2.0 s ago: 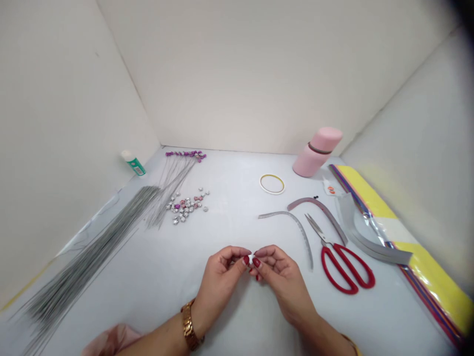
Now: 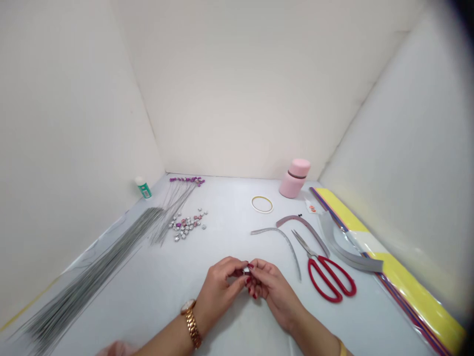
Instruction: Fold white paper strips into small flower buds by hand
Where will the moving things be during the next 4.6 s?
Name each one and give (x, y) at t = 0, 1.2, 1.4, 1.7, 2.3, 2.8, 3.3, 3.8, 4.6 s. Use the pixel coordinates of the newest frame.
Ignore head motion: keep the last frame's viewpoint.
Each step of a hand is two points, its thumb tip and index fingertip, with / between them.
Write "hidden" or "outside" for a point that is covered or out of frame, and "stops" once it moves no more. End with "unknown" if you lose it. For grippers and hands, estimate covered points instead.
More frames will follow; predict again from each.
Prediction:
left hand: (246, 274)/(252, 270) (243, 268)/(248, 280) (243, 268)/(251, 280) (243, 268)/(246, 272) (241, 267)/(246, 274) (246, 271)/(246, 269) (245, 262)/(250, 267) (247, 266)/(252, 263) (249, 264)/(252, 262)

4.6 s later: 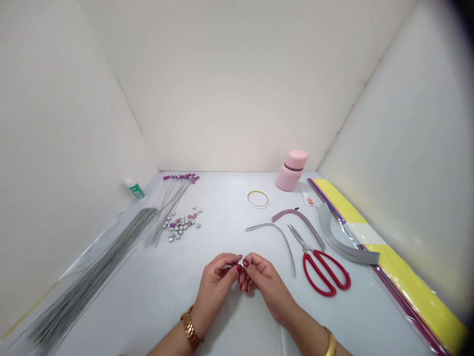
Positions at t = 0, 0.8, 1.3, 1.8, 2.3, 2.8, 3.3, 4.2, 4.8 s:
small white paper flower bud: (241, 263) (244, 265) (241, 273) stops
left hand: (240, 266)/(244, 262) (242, 267)/(247, 268) (238, 272)/(242, 284) (237, 273)/(240, 286) (237, 277)/(239, 291) (238, 272)/(242, 284) (241, 272)/(244, 289) (238, 274)/(239, 287) (242, 275)/(244, 284)
right hand: (246, 259)/(244, 273) (246, 259)/(245, 277) (244, 263)/(246, 283) (244, 266)/(250, 286) (243, 268)/(249, 289) (245, 267)/(249, 287) (245, 267)/(248, 288) (244, 265)/(249, 287) (247, 268)/(249, 292)

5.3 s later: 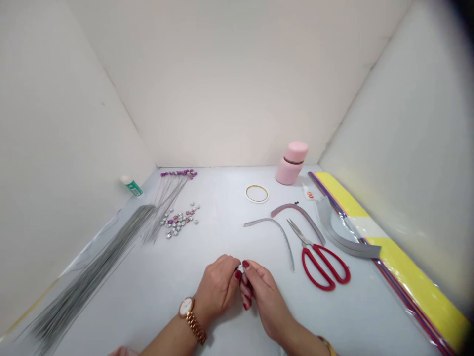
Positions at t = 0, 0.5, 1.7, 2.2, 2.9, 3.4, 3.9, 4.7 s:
small white paper flower bud: (241, 268) (241, 268) (240, 260) (239, 259) (238, 258) (240, 262) (239, 258) (239, 258)
left hand: (238, 271)/(241, 281) (238, 273)/(241, 280) (238, 263)/(241, 264) (236, 256)/(240, 262) (235, 256)/(239, 259) (238, 263)/(242, 265) (235, 263)/(240, 275) (236, 260)/(242, 272)
right hand: (243, 261)/(246, 284) (243, 262)/(248, 282) (245, 260)/(243, 275) (243, 263)/(238, 264) stops

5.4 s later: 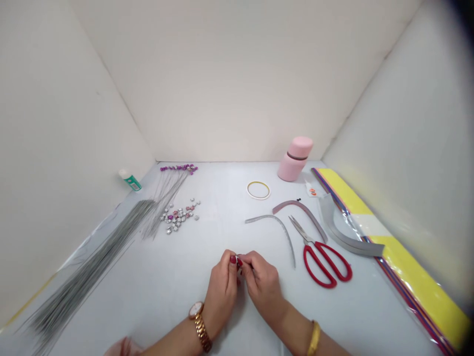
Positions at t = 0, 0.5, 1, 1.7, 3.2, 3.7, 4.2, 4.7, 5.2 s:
right hand: (244, 262)/(237, 267) (241, 256)/(236, 263) (240, 257)/(239, 267) (241, 255)/(235, 261) (241, 256)/(241, 265) (239, 258)/(241, 267) (240, 255)/(237, 258) stops

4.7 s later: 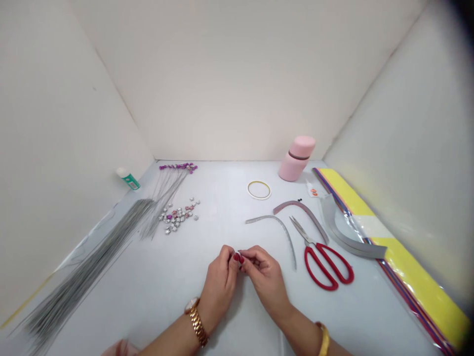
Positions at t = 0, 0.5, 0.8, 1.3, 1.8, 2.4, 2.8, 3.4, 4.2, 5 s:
left hand: (237, 255)/(238, 266) (235, 253)/(238, 266) (236, 255)/(237, 269) (234, 253)/(238, 267) (236, 255)/(239, 269) (237, 254)/(239, 270) (238, 255)/(242, 271) (236, 250)/(239, 269) (234, 256)/(241, 251) (234, 260)/(242, 258)

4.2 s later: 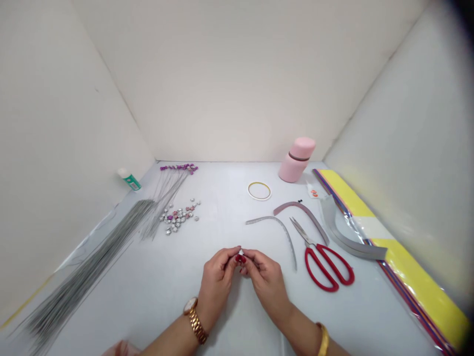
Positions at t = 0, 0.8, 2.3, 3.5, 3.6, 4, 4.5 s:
small white paper flower bud: (241, 252) (240, 256) (244, 258) (242, 262) stops
left hand: (235, 257)/(242, 252) (234, 260)/(242, 258) (241, 258)/(244, 262) (239, 261)/(240, 278) stops
right hand: (245, 258)/(237, 253) (242, 260)/(233, 258) (246, 255)/(243, 263) (245, 259)/(243, 274) stops

